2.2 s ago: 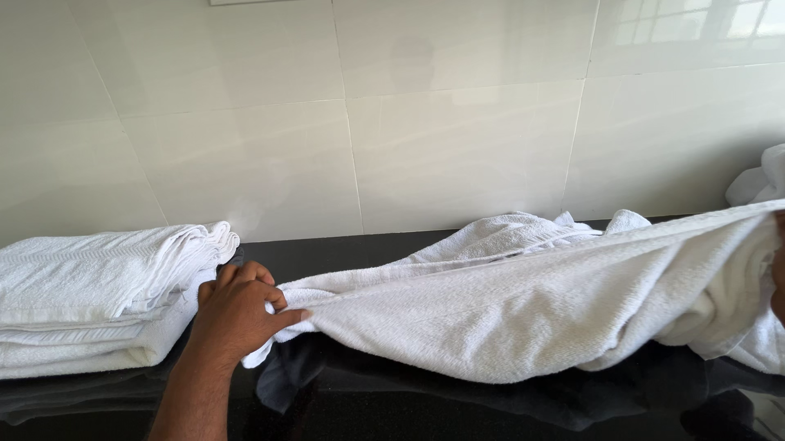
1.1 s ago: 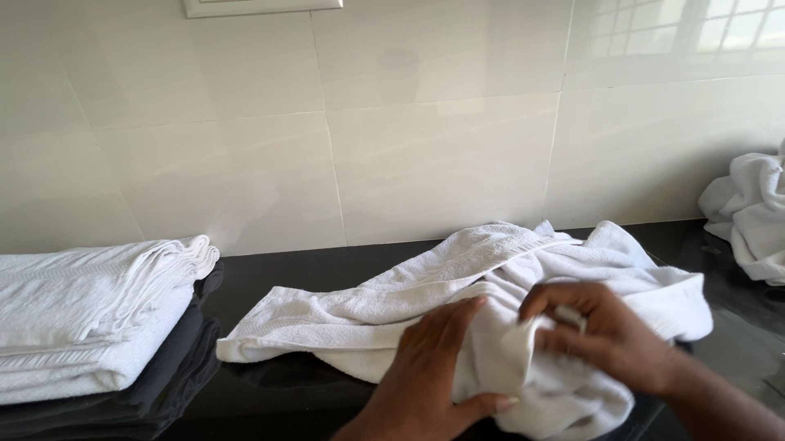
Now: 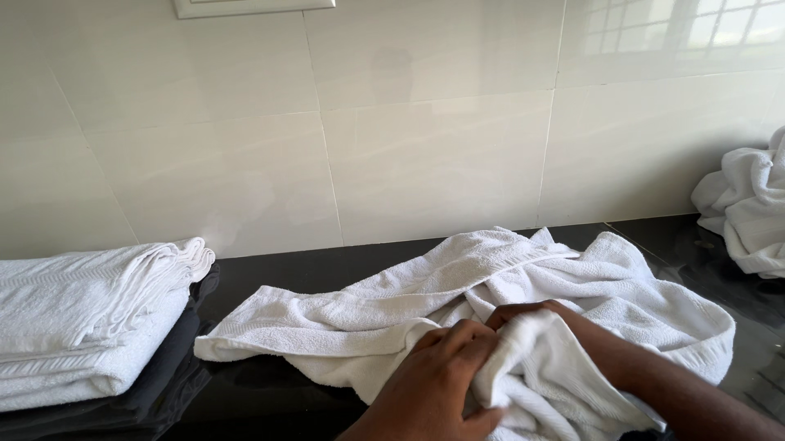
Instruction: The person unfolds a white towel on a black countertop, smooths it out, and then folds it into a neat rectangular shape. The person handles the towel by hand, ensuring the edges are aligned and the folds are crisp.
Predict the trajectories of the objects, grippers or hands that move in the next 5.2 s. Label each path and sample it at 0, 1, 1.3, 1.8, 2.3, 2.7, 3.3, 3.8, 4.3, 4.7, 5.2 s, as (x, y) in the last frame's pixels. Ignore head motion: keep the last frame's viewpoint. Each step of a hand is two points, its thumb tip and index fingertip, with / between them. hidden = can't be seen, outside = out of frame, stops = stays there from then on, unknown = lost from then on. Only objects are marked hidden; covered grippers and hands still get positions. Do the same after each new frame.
white towel: (491, 328) (475, 334) (473, 337) (468, 343) (416, 339) (382, 329) (403, 334) (412, 334) (410, 336) (414, 334) (417, 334)
left hand: (510, 419)/(503, 335) (494, 366)/(457, 283) (428, 311)/(434, 301) (441, 324)/(429, 327) (285, 266)/(282, 270) (175, 268)/(180, 271) (200, 293)/(206, 304) (267, 330)/(241, 299) (273, 339)/(260, 303) (273, 335)/(276, 317) (278, 337)/(256, 293)
right hand: (515, 372)/(508, 341) (470, 346)/(482, 295) (473, 336)/(462, 316) (454, 336)/(458, 327) (522, 326)/(525, 307) (609, 278)/(614, 268) (661, 285)/(644, 289) (599, 318)/(587, 287) (591, 272)/(592, 262) (610, 244)/(614, 242) (607, 251)/(610, 261)

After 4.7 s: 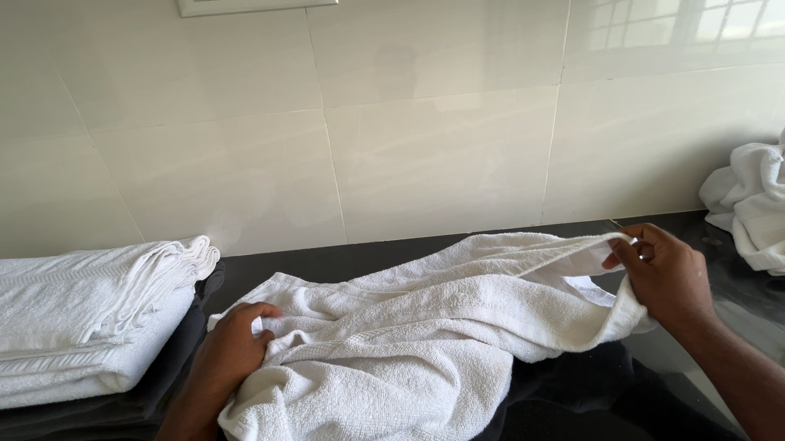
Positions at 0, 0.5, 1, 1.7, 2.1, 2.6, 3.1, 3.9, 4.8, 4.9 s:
white towel: (417, 333) (420, 333) (421, 335) (427, 341) (468, 345) (386, 289) (389, 300) (381, 306) stops
left hand: (276, 334)/(279, 316) (282, 336)/(259, 292) (276, 329)/(265, 307) (282, 300)/(272, 293) (327, 421)/(346, 340) (297, 298)/(282, 270) (239, 273)/(221, 278) (238, 303)/(229, 279) (569, 326)/(573, 292) (554, 319)/(566, 288)
right hand: (614, 243)/(619, 241) (612, 250)/(615, 260) (619, 243)/(603, 255) (599, 303)/(598, 285) (524, 408)/(513, 353) (541, 295)/(547, 280) (600, 250)/(616, 245) (581, 329)/(578, 290) (585, 322)/(569, 280) (581, 315)/(564, 275)

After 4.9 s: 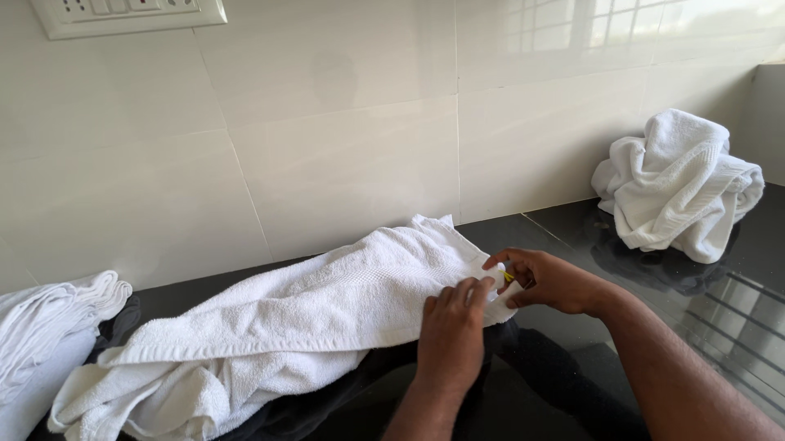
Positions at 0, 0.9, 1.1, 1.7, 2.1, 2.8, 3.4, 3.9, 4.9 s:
white towel: (307, 322) (301, 321) (300, 322) (299, 324) (298, 327) (306, 324) (310, 326) (315, 332) (411, 329)
left hand: (477, 311)/(485, 280) (457, 294)/(457, 278) (454, 293)/(457, 277) (452, 293)/(459, 275) (463, 301)/(457, 275) (466, 304)/(448, 283) (432, 310)/(417, 302) (418, 341)/(395, 312) (253, 390)/(212, 376)
right hand: (502, 304)/(486, 267) (477, 279)/(469, 256) (474, 277)/(466, 254) (474, 282)/(463, 254) (486, 270)/(480, 257) (518, 233)/(514, 232) (528, 225)/(522, 225) (535, 222)/(529, 226) (636, 214)/(637, 221)

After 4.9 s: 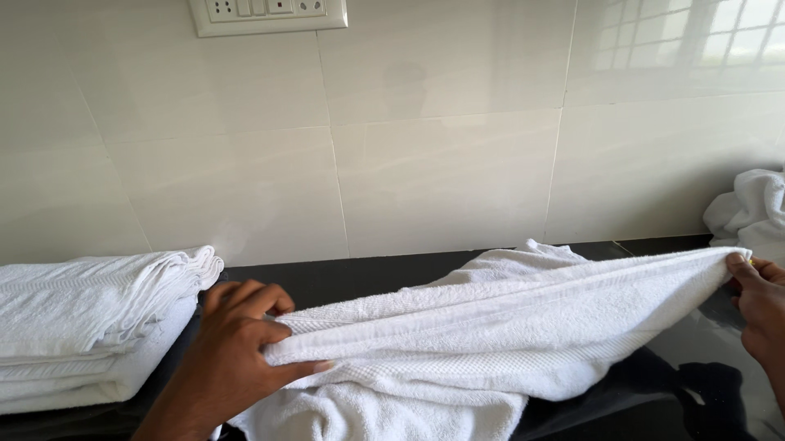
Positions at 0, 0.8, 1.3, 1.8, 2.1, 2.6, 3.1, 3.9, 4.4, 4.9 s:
white towel: (472, 343) (448, 353) (428, 289) (472, 294) (469, 296) (454, 293) (443, 295) (450, 296) (460, 294) (460, 298)
left hand: (325, 377)/(288, 357) outside/(327, 394) (330, 334)/(329, 307) (318, 338)/(318, 323) (325, 345)/(324, 332) (371, 357)/(368, 308) (366, 334)/(363, 322) (368, 345)/(362, 321) (289, 301)/(300, 297) (258, 361)/(272, 343)
right hand: (735, 254)/(734, 261) (585, 285)/(573, 284) (519, 304)/(511, 273) (707, 264)/(704, 262) (701, 276)/(698, 275) (593, 276)/(600, 260) (514, 315)/(515, 305) (519, 325)/(513, 303) (533, 305)/(532, 295) (551, 312)/(538, 297)

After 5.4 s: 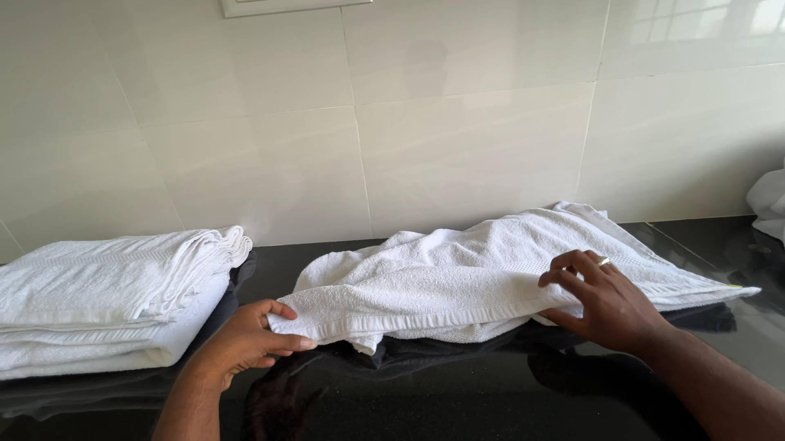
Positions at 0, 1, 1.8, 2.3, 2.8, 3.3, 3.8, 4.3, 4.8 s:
left hand: (306, 343)/(291, 322) (297, 317)/(302, 298) (307, 335)/(297, 320) (341, 357)/(349, 322) (333, 334)/(340, 314) (324, 304)/(320, 298) (320, 333)/(310, 324) (329, 353)/(317, 342) (311, 307)/(292, 313)
right hand: (549, 319)/(541, 281) (544, 309)/(538, 291) (547, 315)/(539, 299) (536, 324)/(531, 298) (542, 315)/(529, 292) (565, 283)/(558, 272) (574, 277)/(563, 262) stops

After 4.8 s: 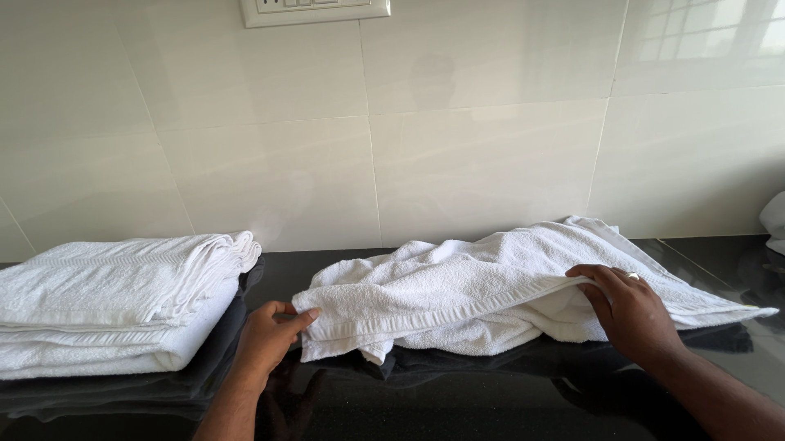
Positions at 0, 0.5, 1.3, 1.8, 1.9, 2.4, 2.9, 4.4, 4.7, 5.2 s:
white towel: (500, 292) (502, 291) (501, 293) (504, 294) (503, 293) (499, 293) (483, 291) (443, 312) (448, 287) (535, 164)
left hand: (319, 313)/(299, 317) (307, 327)/(285, 307) (314, 347)/(293, 350) (330, 359)/(329, 339) (338, 370)/(328, 338) (316, 341)/(314, 317) (285, 282)/(286, 264) (191, 239)/(184, 243) (120, 161)/(136, 170) outside
right hand: (581, 290)/(572, 276) (579, 292)/(570, 277) (573, 300)/(563, 281) (575, 302)/(564, 284) (570, 300)/(563, 283) (572, 304)/(561, 285) (574, 308)/(563, 285) (738, 232)/(742, 220) outside outside

